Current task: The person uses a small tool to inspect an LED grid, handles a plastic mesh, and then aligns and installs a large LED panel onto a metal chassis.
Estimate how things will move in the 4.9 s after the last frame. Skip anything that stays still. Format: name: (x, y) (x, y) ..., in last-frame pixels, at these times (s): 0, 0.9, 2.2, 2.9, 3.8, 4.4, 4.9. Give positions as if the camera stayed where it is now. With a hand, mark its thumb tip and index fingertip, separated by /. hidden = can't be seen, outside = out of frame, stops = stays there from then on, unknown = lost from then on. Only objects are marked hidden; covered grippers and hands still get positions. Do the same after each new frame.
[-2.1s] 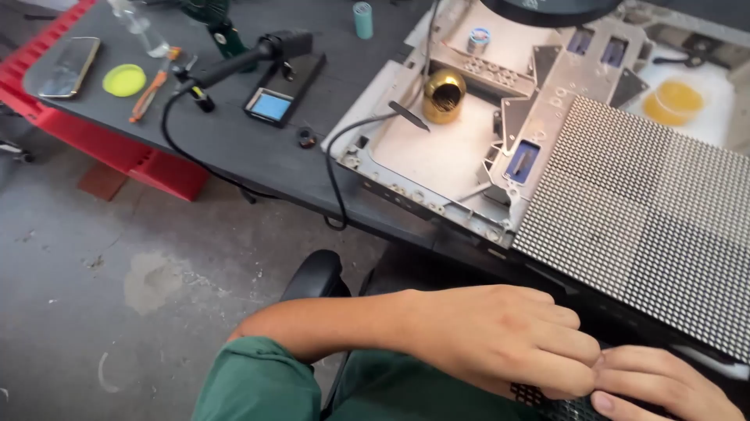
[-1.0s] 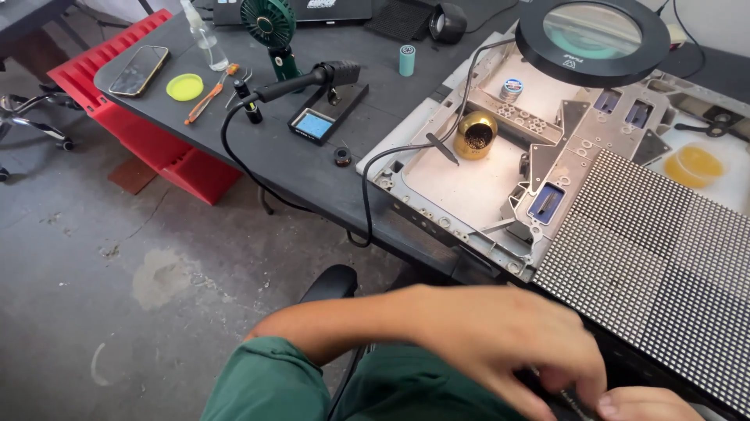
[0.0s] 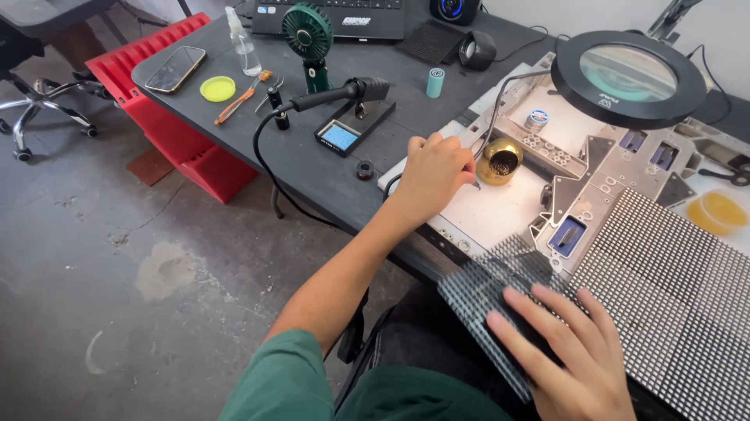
black curved tweezers: (472, 180) (419, 195) (416, 230) (409, 228) (426, 228) (427, 235) (421, 227)
black plastic mesh square: (506, 306) (478, 243) (471, 242) (482, 238) (489, 234) stops
left hand: (473, 176)/(465, 177) (441, 184)/(428, 190) (437, 215)/(446, 208) (436, 214)/(440, 210) (442, 220)/(445, 214) stops
right hand: (539, 352)/(493, 320) (492, 279)/(456, 241) (468, 262)/(447, 244) (473, 262)/(461, 244) (491, 262)/(459, 237) stops

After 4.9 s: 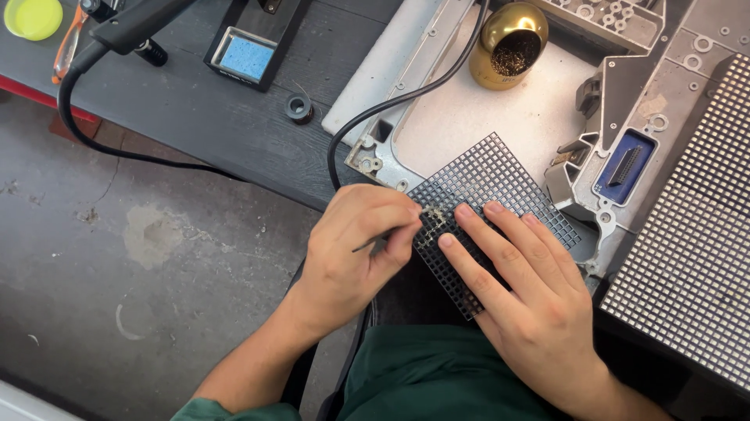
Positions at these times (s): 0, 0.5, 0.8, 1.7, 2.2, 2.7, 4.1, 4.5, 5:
black curved tweezers: (382, 234) (396, 255) (385, 246) (382, 245) (388, 248) (387, 243) (368, 262) (360, 253) (390, 255)
black plastic mesh square: (492, 222) (492, 224) (491, 225) (489, 224) (487, 225) (487, 225) (445, 208) (445, 218) (449, 208)
left hand: (417, 225)/(418, 225) (423, 234)/(422, 237) (419, 231)/(419, 232) (415, 234)/(418, 238) (413, 231)/(413, 233) (412, 230)/(412, 231) (398, 267)/(401, 251) (390, 260)/(399, 244) (410, 255)/(409, 252)
right hand: (502, 269)/(445, 237) (498, 271)/(445, 239) (497, 271)/(443, 240) (502, 277)/(443, 241) (497, 274)/(443, 240) (494, 273)/(444, 242) (439, 282)/(436, 235) (427, 293)/(436, 248) (428, 282)/(454, 250)

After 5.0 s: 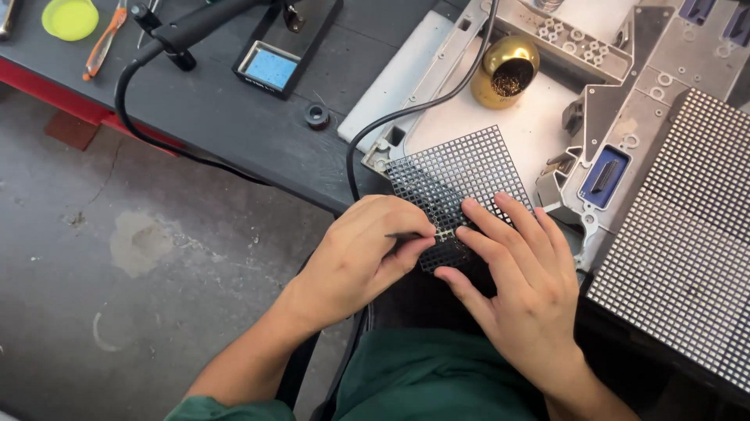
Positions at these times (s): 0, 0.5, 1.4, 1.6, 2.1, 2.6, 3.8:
black curved tweezers: (409, 235) (404, 241) (399, 237) (402, 247) (397, 232) (398, 243) (391, 246)
black plastic mesh square: (459, 199) (461, 196) (462, 196) (462, 196) (463, 197) (461, 204) (454, 213)
left hand: (426, 236)/(427, 231) (425, 237)/(427, 236) (423, 233)/(424, 234) (424, 237)/(428, 238) (422, 234)/(425, 234) (420, 237)/(424, 238) (411, 246)/(412, 249)

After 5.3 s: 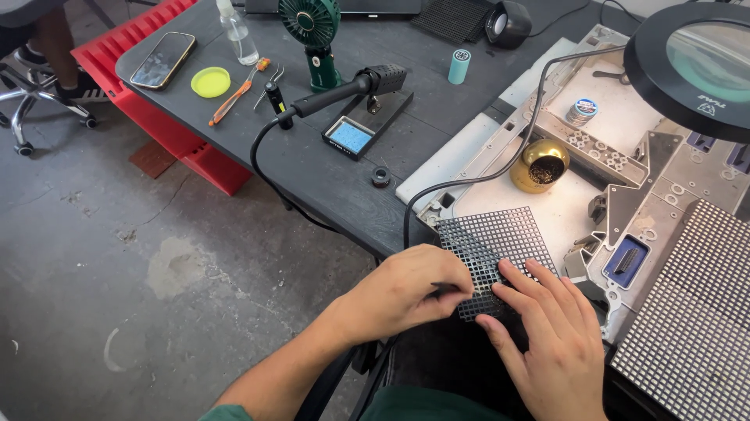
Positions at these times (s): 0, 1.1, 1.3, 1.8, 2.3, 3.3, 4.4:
black curved tweezers: (449, 287) (444, 267) (440, 261) (443, 270) (429, 277) (426, 265) (437, 266)
left hand: (464, 290)/(465, 289) (462, 275)/(462, 269) (461, 269)/(463, 260) (468, 279)/(466, 261) (453, 268)/(457, 264) (437, 266)/(435, 262) (442, 266)/(446, 265)
right hand: (483, 315)/(497, 291) (486, 304)/(493, 286) (481, 307)/(489, 289) (481, 309)/(486, 284) (482, 306)/(483, 280) (483, 307)/(497, 296) (493, 303)/(503, 297)

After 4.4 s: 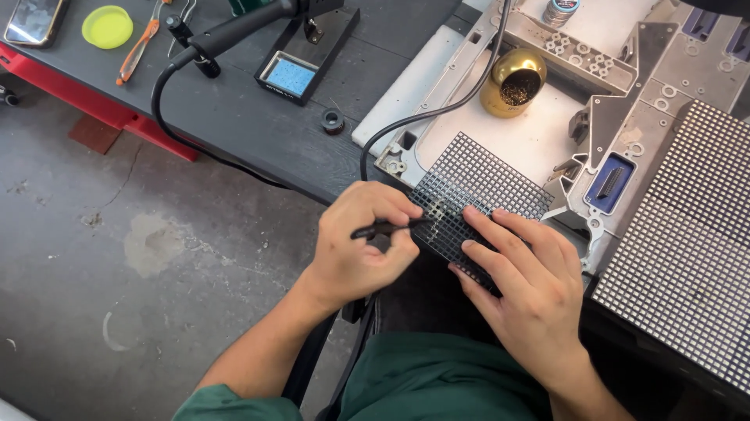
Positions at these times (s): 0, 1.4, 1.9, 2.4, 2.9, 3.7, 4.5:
black curved tweezers: (389, 228) (394, 227) (400, 233) (397, 231) (404, 237) (398, 231) (395, 236)
black plastic mesh square: (473, 213) (470, 212) (466, 193) (460, 198) (456, 196) stops
left hand: (397, 227)/(398, 227) (402, 233)/(404, 227) (402, 239)/(415, 233) (398, 238)/(415, 231) (403, 243)/(419, 237) (400, 234)/(410, 234) (403, 236)/(405, 242)
right hand: (459, 258)/(469, 251) (443, 271)/(468, 253) (465, 250)/(459, 227) (474, 252)/(458, 236) (482, 257)/(456, 246) (480, 254)/(460, 250) (460, 255)/(461, 250)

